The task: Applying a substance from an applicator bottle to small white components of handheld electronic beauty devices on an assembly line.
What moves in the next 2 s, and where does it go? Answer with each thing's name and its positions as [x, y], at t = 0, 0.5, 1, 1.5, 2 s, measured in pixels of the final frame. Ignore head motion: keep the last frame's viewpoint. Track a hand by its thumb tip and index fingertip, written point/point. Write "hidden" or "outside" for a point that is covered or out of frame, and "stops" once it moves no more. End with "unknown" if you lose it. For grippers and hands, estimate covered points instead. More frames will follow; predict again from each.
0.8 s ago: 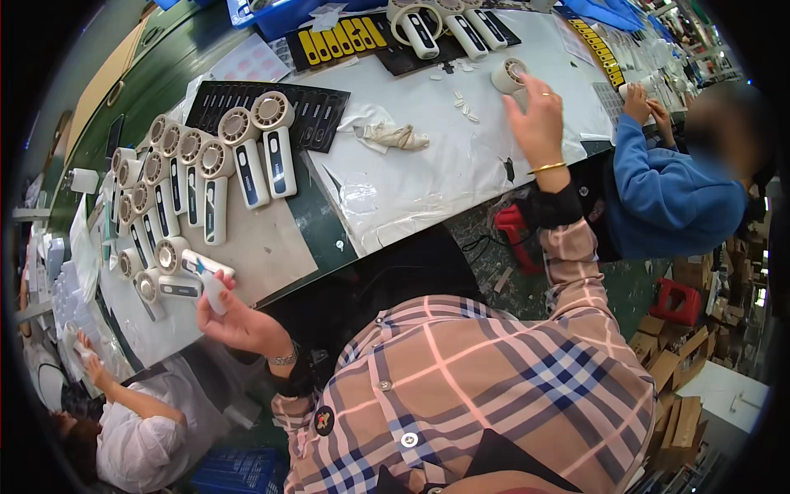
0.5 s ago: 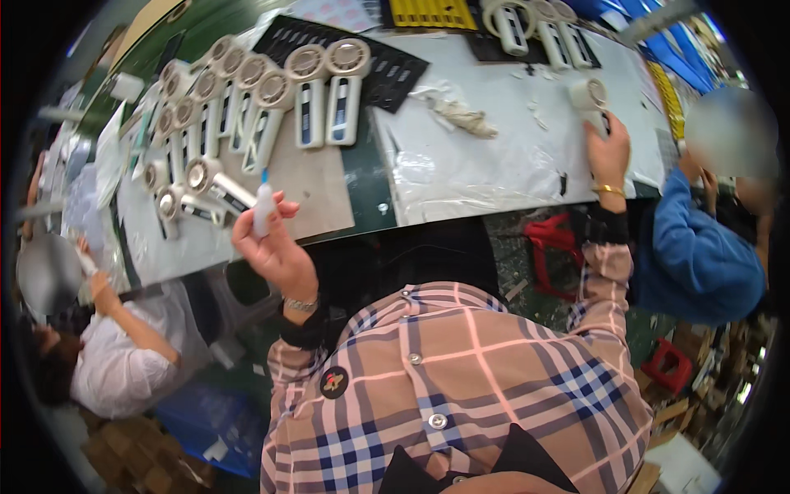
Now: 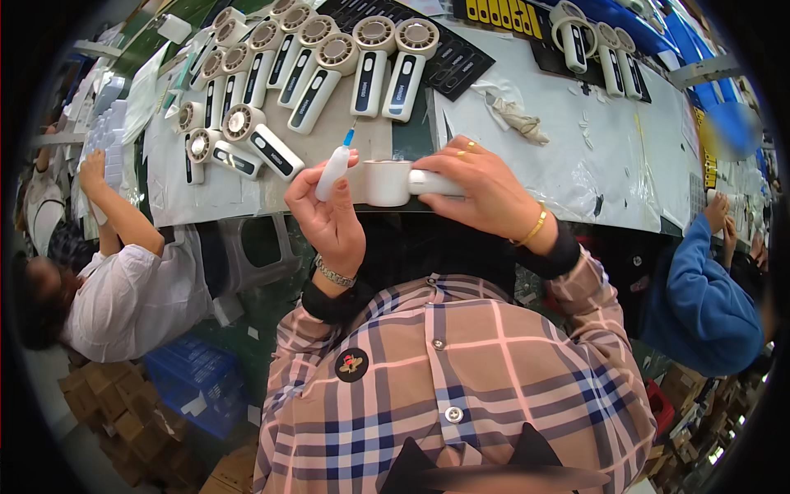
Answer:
white applicator bottle with blue tip: [333, 170] [345, 150] [343, 144] [384, 139] [376, 112]
crumpled beige rag: [518, 120] [518, 109] [507, 135] [473, 147] [498, 131]
small white wipe: [496, 93] [496, 93] [446, 120] [430, 148] [406, 129]
left hand: [341, 178]/[324, 166] [353, 161]/[335, 151] [352, 155]/[333, 145] [380, 153]/[366, 133] [378, 123]/[365, 107]
right hand: [440, 190]/[427, 162] [502, 112]/[505, 95] [476, 122]/[471, 96] [435, 141]/[428, 101] [454, 136]/[456, 110]

